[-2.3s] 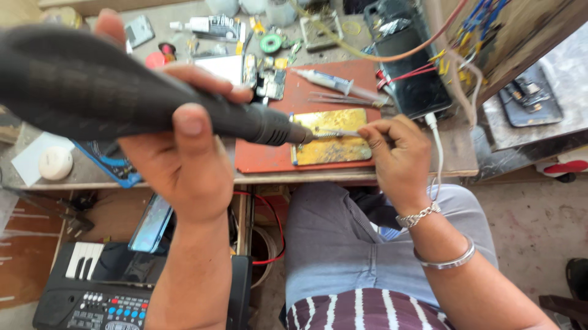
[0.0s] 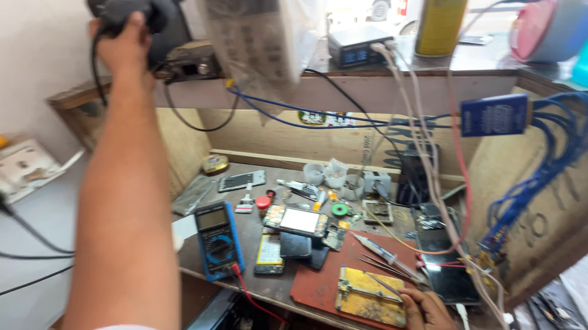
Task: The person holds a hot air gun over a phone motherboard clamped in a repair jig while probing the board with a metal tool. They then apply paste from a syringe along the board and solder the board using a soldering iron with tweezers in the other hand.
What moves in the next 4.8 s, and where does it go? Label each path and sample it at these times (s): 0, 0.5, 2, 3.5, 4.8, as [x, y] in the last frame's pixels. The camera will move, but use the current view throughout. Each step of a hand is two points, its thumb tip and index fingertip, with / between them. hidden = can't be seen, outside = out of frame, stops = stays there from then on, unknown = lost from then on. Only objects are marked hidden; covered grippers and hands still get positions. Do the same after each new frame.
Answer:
black hot air gun: [133, 14] [143, 22] hidden hidden hidden
silver metal tweezers: [388, 286] [379, 290] [401, 288] [397, 280] [397, 283]
left hand: outside [115, 3]/[141, 22] [336, 307]/[334, 300] [336, 320]/[337, 309] [336, 317]/[336, 307]
right hand: [397, 277]/[397, 271] [396, 296]/[393, 290] [411, 294]/[411, 291] [405, 283]/[411, 282] [406, 284]/[411, 283]

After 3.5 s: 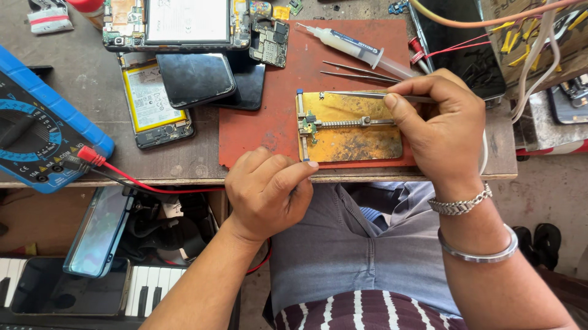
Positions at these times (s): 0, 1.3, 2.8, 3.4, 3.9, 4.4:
silver metal tweezers: [375, 95] [374, 98] [375, 98] [375, 81] [374, 81] [375, 88]
tiny metal charging connector: [322, 95] [322, 98] [327, 76] [326, 76] [327, 76] [325, 84]
right hand: [388, 97]/[394, 93] [387, 97]/[392, 94] [387, 97]/[392, 94] [391, 88]/[393, 80] [390, 87]/[394, 81] [392, 92]/[394, 89]

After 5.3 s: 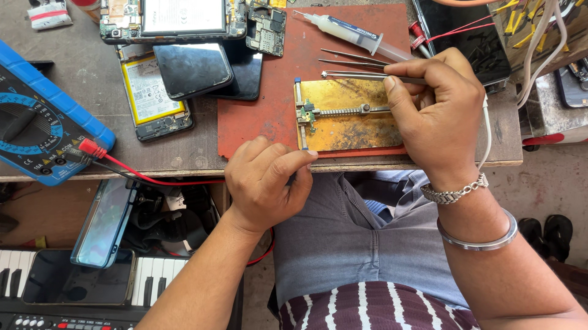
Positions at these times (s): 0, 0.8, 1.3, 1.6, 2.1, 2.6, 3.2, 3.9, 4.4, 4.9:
silver metal tweezers: [375, 76] [371, 78] [370, 80] [371, 80] [370, 79] [371, 79] [370, 80] [371, 86] [372, 91] [376, 82]
tiny metal charging connector: [324, 73] [322, 73] [322, 76] [322, 76] [321, 75] [322, 76] [322, 76] [324, 86] [324, 92] [323, 102]
right hand: [392, 78]/[394, 77] [387, 79]/[391, 78] [384, 82]/[388, 77] [383, 86]/[389, 78] [387, 81]/[388, 75] [386, 82]/[387, 77] [384, 86]/[388, 78] [390, 88]/[393, 82] [396, 94]/[393, 84] [393, 86]/[398, 77]

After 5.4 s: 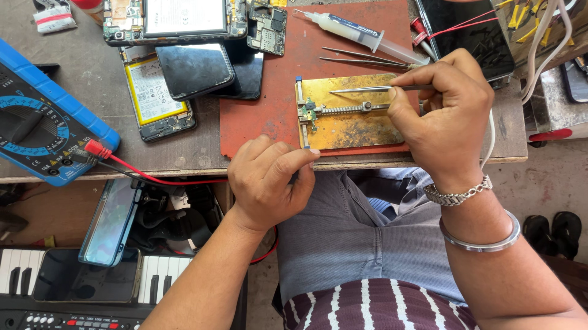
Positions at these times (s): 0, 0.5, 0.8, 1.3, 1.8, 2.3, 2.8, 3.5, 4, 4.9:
silver metal tweezers: [379, 89] [369, 99] [376, 90] [376, 77] [380, 69] [379, 64] [374, 69] [368, 72] [372, 69] [376, 67]
flux paste syringe: [356, 32] [356, 32] [356, 32] [356, 32] [356, 32] [356, 32] [356, 32] [356, 32] [356, 32] [394, 29]
tiny metal charging connector: [322, 106] [321, 108] [309, 75] stops
right hand: [396, 90]/[400, 87] [386, 98]/[391, 94] [391, 92]/[398, 86] [394, 81]/[399, 73] [400, 72]/[401, 69] [402, 75]/[399, 65] [393, 79]/[393, 72] [398, 79]/[388, 73] [396, 71]/[391, 65] [390, 56]/[403, 28]

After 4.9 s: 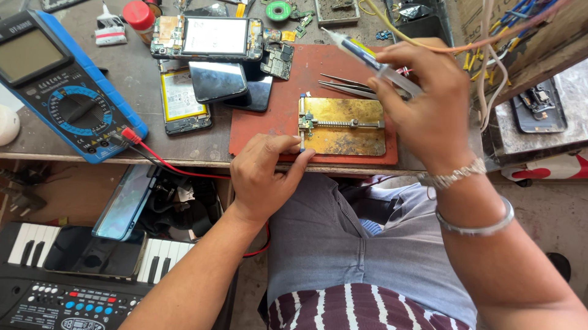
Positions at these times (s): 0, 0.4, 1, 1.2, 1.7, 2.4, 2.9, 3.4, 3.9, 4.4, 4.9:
flux paste syringe: [375, 63] [386, 123] [389, 146] [397, 148] [380, 139] [377, 133] stops
right hand: [373, 84]/[383, 64] [413, 144]/[433, 114] [412, 166]/[446, 145] [413, 170]/[446, 156] [400, 149]/[429, 131] [394, 141]/[424, 128] [394, 142]/[423, 128] [396, 143]/[426, 125] [395, 144]/[424, 132] stops

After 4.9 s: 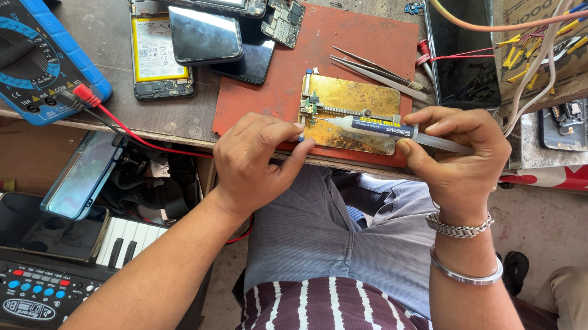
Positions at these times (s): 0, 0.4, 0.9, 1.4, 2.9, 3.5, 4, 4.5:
flux paste syringe: [384, 127] [384, 125] [384, 124] [386, 125] [410, 66] [360, 17] [364, 7] [364, 7]
right hand: [401, 142]/[435, 135] [402, 139]/[435, 133] [401, 138]/[436, 131] [403, 137]/[437, 132] [429, 105]/[436, 91] [381, 49]/[369, 36] [371, 55]/[374, 17] outside

